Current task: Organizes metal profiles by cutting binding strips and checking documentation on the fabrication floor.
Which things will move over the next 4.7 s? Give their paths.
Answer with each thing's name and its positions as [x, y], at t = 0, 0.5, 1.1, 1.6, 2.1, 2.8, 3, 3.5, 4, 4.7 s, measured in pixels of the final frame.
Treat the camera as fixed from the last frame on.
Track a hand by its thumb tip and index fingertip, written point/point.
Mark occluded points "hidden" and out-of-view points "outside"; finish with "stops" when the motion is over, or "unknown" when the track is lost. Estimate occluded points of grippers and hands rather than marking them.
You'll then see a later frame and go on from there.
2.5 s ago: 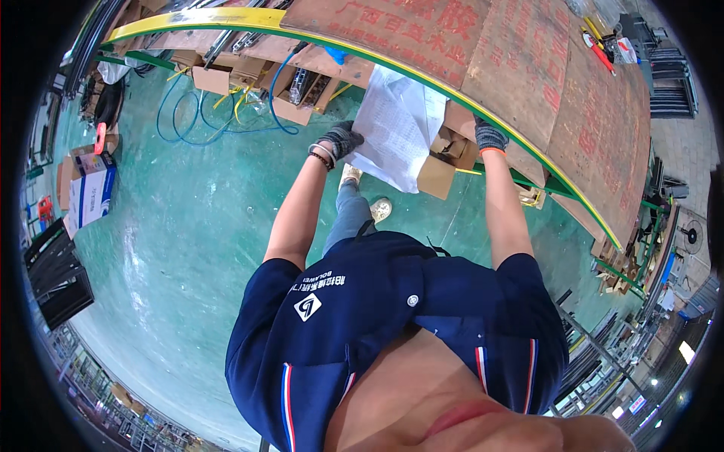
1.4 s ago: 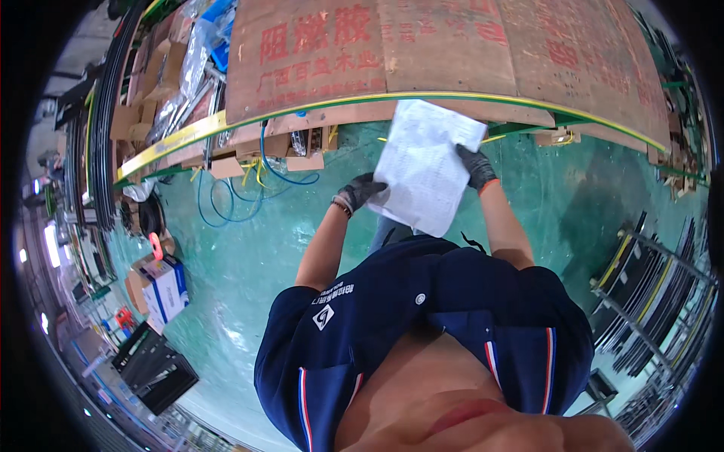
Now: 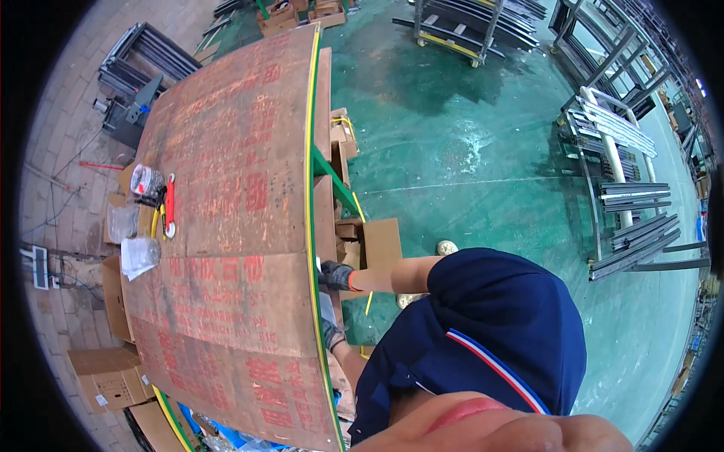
left hand: [325, 318]/[309, 321] [349, 263]/[330, 270] [380, 202]/[375, 205] [360, 111]/[358, 115] [348, 90]/[347, 96] [292, 54]/[292, 58] [279, 34]/[279, 38] [263, 37]/[263, 40] [241, 41]/[240, 44] [271, 34]/[267, 37]
right hand: [317, 280]/[324, 270] [455, 185]/[456, 183] [471, 145]/[473, 147] [436, 84]/[438, 89] [415, 52]/[416, 52] [369, 27]/[371, 28] [358, 19]/[359, 22] [304, 12]/[308, 15] [273, 28]/[275, 28] [287, 31]/[287, 31]

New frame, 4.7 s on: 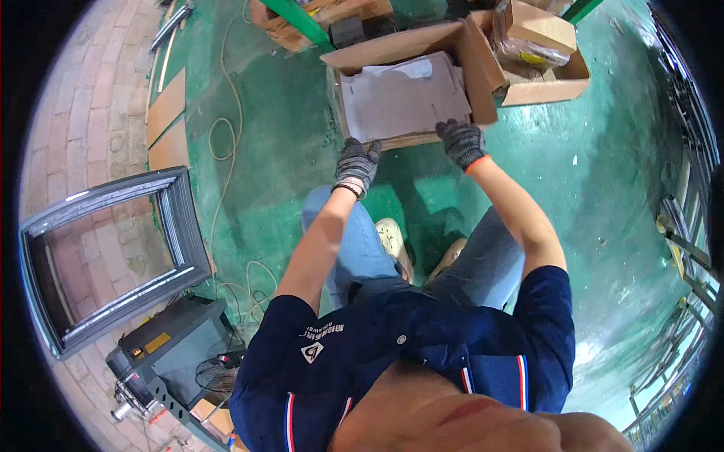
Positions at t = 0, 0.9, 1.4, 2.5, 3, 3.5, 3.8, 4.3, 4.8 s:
open cardboard box of documents: [407, 88] [448, 148] [463, 162] stops
sheaf of printed forms: [402, 99] [434, 146] [412, 144] [415, 133] [400, 101] [337, 85] [334, 92] [381, 82] [463, 197]
loose white document: hidden hidden hidden hidden hidden [433, 147] [435, 145] [459, 147] [483, 158]
left hand: [376, 144]/[354, 140] [399, 132]/[385, 115] [386, 128]/[364, 98] [367, 123]/[364, 92] [358, 92]/[339, 74] [292, 107]/[273, 98] [302, 107]/[282, 97] [327, 91]/[298, 62] [379, 164]/[388, 143]
right hand: [446, 136]/[441, 129] [464, 150]/[468, 138] [446, 184]/[440, 169] [463, 92]/[457, 81] [451, 51]/[435, 30] [484, 162]/[491, 155] [486, 159]/[488, 156] [518, 138]/[507, 127] [527, 135]/[504, 125]

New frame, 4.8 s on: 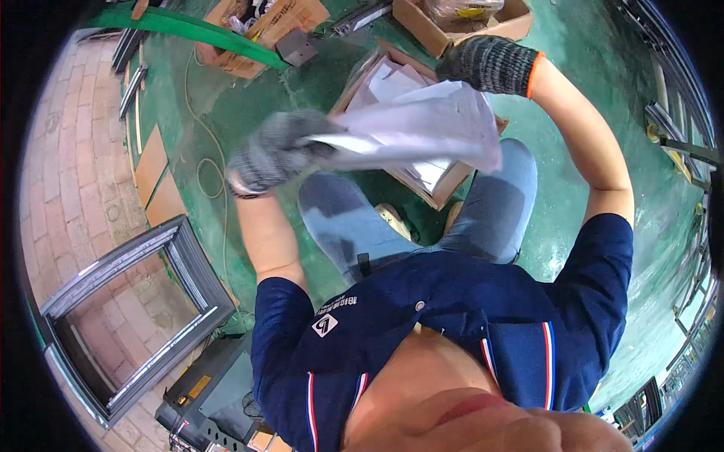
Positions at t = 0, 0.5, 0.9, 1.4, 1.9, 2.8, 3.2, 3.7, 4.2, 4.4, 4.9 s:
sheaf of printed forms: [402, 141] [423, 98] [433, 109] [482, 128] hidden hidden hidden hidden hidden hidden hidden
left hand: [330, 145]/[332, 124] [389, 86]/[377, 74] [418, 137]/[412, 127] [466, 195]/[462, 183] [566, 185]/[548, 172] [691, 254]/[689, 245] [692, 285]/[691, 278] [686, 319]/[685, 314] [662, 367]/[662, 362] [662, 368]/[662, 364] [651, 381]/[651, 377]
right hand: [465, 72]/[439, 71] [467, 30]/[463, 9] [433, 156]/[431, 140] [522, 244]/[529, 217] [652, 367]/[656, 353] unknown

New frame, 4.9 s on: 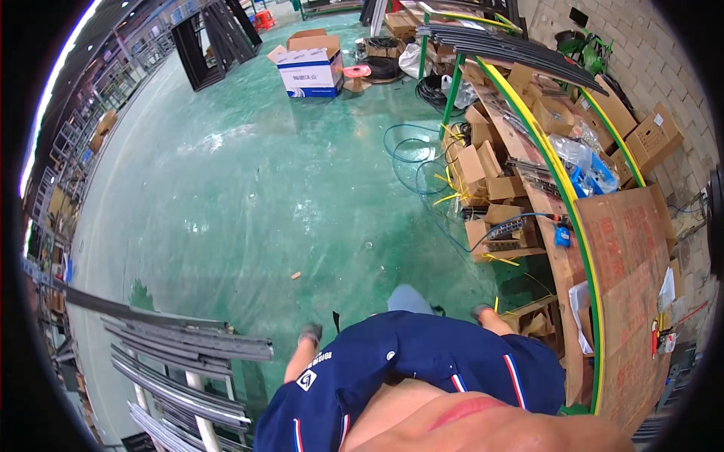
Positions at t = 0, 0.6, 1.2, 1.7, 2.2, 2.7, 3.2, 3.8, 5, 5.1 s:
left hand: [321, 328]/[319, 327] [312, 217]/[311, 222] [282, 124]/[281, 126] [352, 72]/[351, 74] [377, 55]/[376, 57] [460, 49]/[462, 52] [489, 58]/[491, 61] [557, 64]/[559, 66] [592, 91]/[595, 93] [593, 93]/[596, 95]
right hand: [472, 316]/[473, 314] [405, 168]/[408, 170] [373, 50]/[376, 52] [446, 20]/[454, 20] [465, 33]/[474, 37] [482, 33]/[488, 37] [508, 39]/[514, 43] [570, 71]/[570, 76] [571, 76]/[567, 78] [572, 77]/[568, 79]

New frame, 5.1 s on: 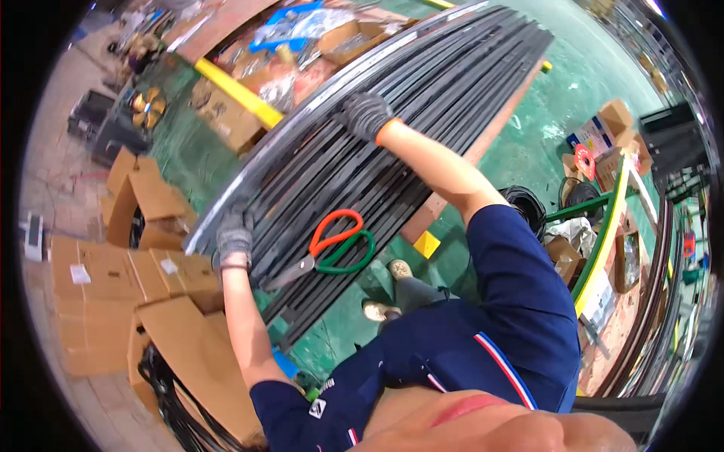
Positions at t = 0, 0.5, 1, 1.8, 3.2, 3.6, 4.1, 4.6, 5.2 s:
orange and green scissors: [322, 254] [322, 254] [319, 254] [259, 289] [297, 229] [337, 200] [351, 205] stops
long dark grey metal profile: [334, 115] [305, 156] [263, 174] [266, 188] [264, 161] [276, 144] [258, 164] [243, 173] [242, 172]
thin black rubber strip: hidden hidden hidden [243, 308] [249, 307] [259, 306] [235, 312] [220, 313] hidden
left hand: [249, 214]/[243, 202] [220, 268]/[218, 265] [211, 243]/[212, 238] [226, 252]/[224, 243] [215, 243]/[220, 240] [223, 247]/[225, 246] [211, 242]/[211, 238] [213, 246]/[209, 241] [214, 247]/[211, 241]
right hand: [338, 117]/[351, 109] [339, 172]/[332, 152] [350, 245]/[320, 235] [253, 285]/[263, 297] [296, 245]/[303, 226] [334, 214]/[341, 195] [234, 228]/[227, 218] stops

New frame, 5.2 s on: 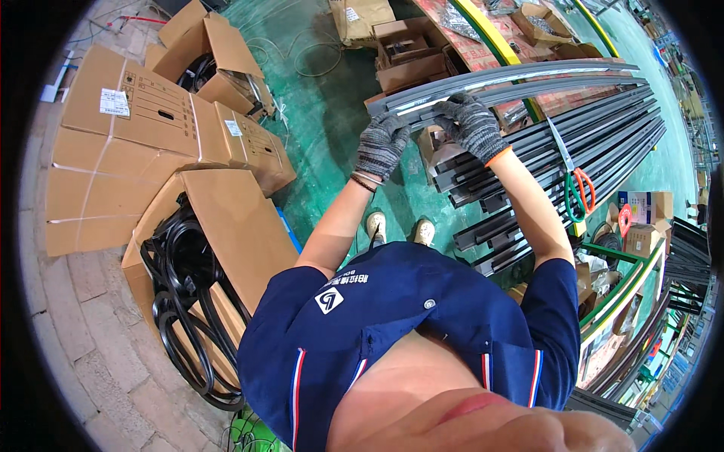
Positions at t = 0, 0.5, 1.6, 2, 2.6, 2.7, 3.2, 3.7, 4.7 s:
long dark grey metal profile: [518, 88] [518, 89] [522, 97] [519, 88] [525, 88] [526, 90] [525, 89] [562, 89] [548, 94]
thin black rubber strip: hidden hidden [375, 198] [369, 213] [376, 208] [369, 211] [358, 210] [359, 198] [360, 174]
left hand: [407, 131]/[405, 122] [407, 130]/[407, 122] [393, 126]/[392, 115] [389, 129]/[384, 122] [401, 122]/[399, 113] [404, 120]/[401, 113] [412, 119]/[408, 110] [422, 120]/[421, 109] [389, 133]/[387, 120]
right hand: [443, 119]/[439, 108] [442, 121]/[437, 106] [438, 133]/[436, 109] [472, 113]/[476, 103] [465, 115]/[470, 108] [452, 120]/[458, 114] [472, 117]/[478, 106] [505, 100]/[509, 100] [437, 116]/[445, 113]

